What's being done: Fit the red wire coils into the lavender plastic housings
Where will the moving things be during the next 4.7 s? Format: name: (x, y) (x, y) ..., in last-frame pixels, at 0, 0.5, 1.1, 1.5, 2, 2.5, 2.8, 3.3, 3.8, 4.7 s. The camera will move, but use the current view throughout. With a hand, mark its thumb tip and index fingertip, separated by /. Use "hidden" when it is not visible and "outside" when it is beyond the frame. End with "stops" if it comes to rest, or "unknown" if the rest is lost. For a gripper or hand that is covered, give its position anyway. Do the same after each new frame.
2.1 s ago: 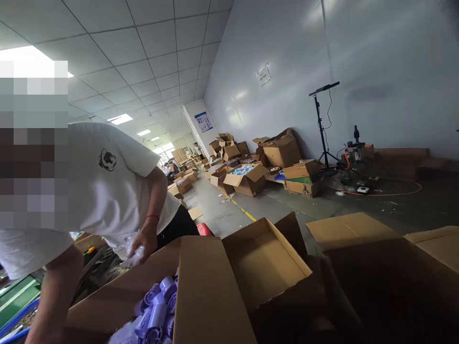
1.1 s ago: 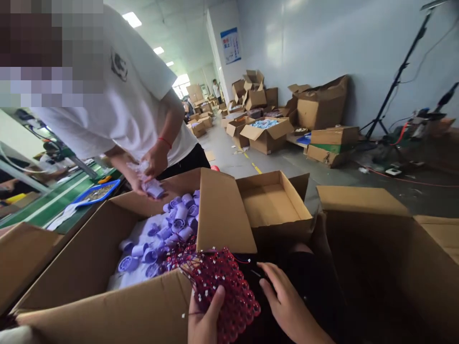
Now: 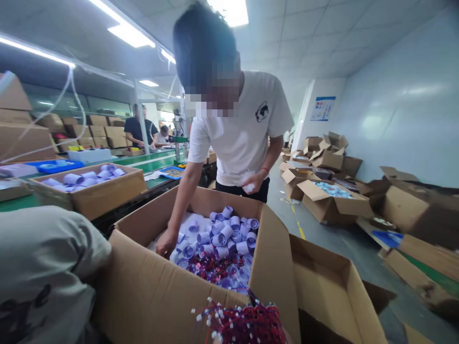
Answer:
bunch of red wire coils: (229, 328) (195, 279) (187, 276) (184, 273) (196, 276) (200, 272) (200, 270) (202, 267) (212, 256) (218, 232)

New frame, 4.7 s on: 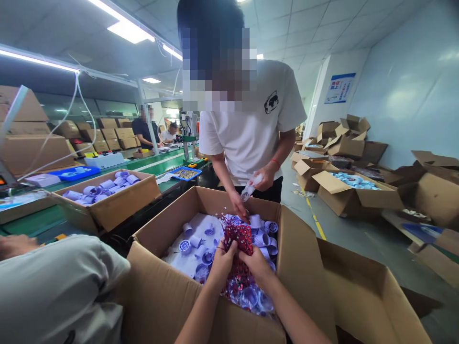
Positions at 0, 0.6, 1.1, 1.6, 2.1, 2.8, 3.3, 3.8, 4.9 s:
bunch of red wire coils: (237, 241) (239, 245) (235, 239) (234, 245) (229, 242) (219, 242) (219, 247) (215, 244) (213, 244)
left hand: (238, 240)/(236, 237) (237, 240)/(237, 239) (234, 239)/(233, 236) (238, 243)/(240, 238) (235, 258)/(227, 237) (230, 253)/(220, 240) (231, 255)/(220, 239) (229, 251)/(217, 240) (229, 249)/(215, 239)
right hand: (233, 250)/(232, 247) (232, 253)/(231, 248) (237, 249)/(231, 248) (237, 234)/(238, 238) (234, 227)/(233, 226) (238, 225)/(240, 220) (228, 231)/(230, 227) (227, 233)/(229, 235) (228, 231)/(229, 233)

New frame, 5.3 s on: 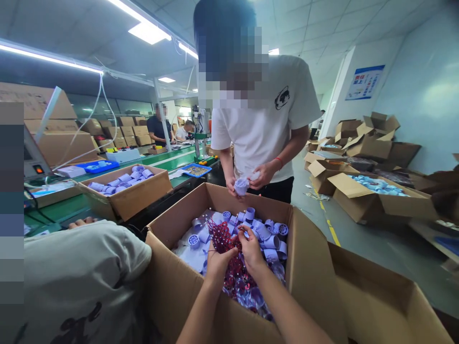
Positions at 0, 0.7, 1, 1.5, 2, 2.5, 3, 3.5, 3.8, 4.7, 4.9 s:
bunch of red wire coils: (223, 240) (215, 237) (218, 238) (220, 238) (222, 239) (232, 241) (236, 243) (237, 242) (232, 241) (228, 241) (226, 239)
left hand: (239, 248)/(226, 235) (232, 242)/(219, 236) (234, 243)/(220, 233) (236, 245)/(222, 235) (236, 248)/(225, 238) (244, 253)/(236, 244) (247, 258)/(238, 244) (250, 261)/(241, 243) (245, 255)/(238, 245) (240, 254)/(234, 243) (239, 252)/(233, 244)

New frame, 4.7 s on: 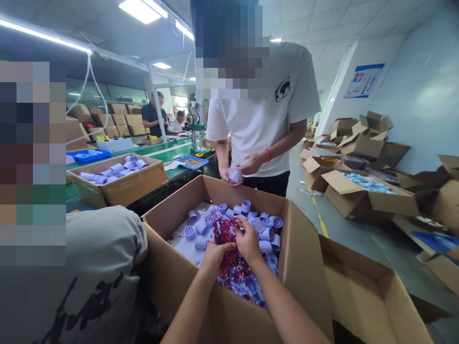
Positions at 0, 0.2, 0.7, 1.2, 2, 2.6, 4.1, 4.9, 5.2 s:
bunch of red wire coils: (224, 232) (222, 231) (221, 231) (219, 230) (217, 230) (213, 230) (229, 235) (223, 234) (222, 234)
left hand: (236, 245)/(230, 235) (235, 243)/(229, 236) (235, 242)/(228, 234) (233, 240)/(225, 232) (234, 236)/(224, 231) (231, 233)/(223, 230) (239, 241)/(234, 235) stops
right hand: (234, 225)/(233, 217) (237, 223)/(235, 218) (236, 224)/(233, 225) (233, 226)/(228, 227) (231, 224)/(231, 224) (231, 225)/(231, 226) (241, 218)/(238, 219) (245, 218)/(243, 216) (230, 224)/(228, 223)

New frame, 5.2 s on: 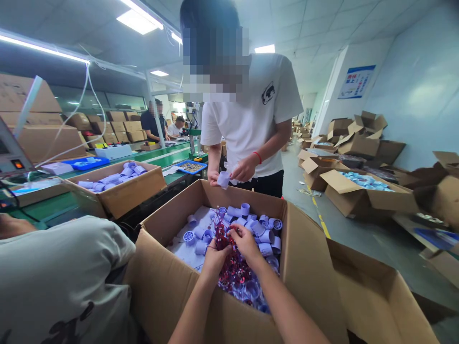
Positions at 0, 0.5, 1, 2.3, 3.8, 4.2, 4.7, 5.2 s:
bunch of red wire coils: (222, 238) (220, 238) (216, 238) (212, 237) (225, 241) (228, 241) (234, 240) (234, 240)
left hand: (236, 245)/(228, 238) (233, 240)/(226, 236) (231, 241)/(224, 238) (225, 234)/(220, 235) (238, 246)/(232, 239) (239, 246)/(235, 239) (241, 253)/(237, 247) (239, 252)/(235, 245)
right hand: (229, 228)/(227, 228) (228, 233)/(223, 231) (228, 238)/(215, 235) (221, 241)/(220, 248) (236, 228)/(230, 227) (229, 227)/(226, 235) (239, 225)/(236, 224) (240, 225)/(237, 222)

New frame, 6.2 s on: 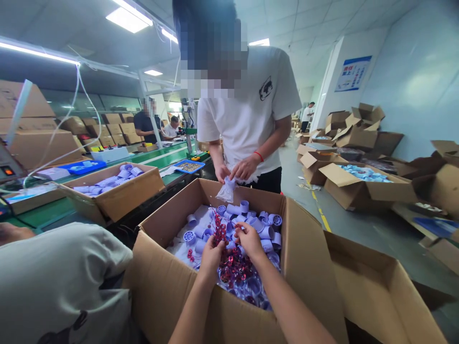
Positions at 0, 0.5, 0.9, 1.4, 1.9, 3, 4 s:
bunch of red wire coils: (219, 233) (231, 239) (233, 241) (230, 241) (227, 237) (226, 240) (220, 239)
left hand: (225, 241)/(222, 238) (236, 250)/(234, 242) (238, 253)/(237, 243) (236, 247)/(232, 241) stops
right hand: (234, 228)/(231, 227) (237, 218)/(234, 218) (233, 222)/(233, 221) (241, 220)/(238, 218) (228, 227)/(225, 229) (227, 232)/(223, 232) (223, 235)/(218, 234)

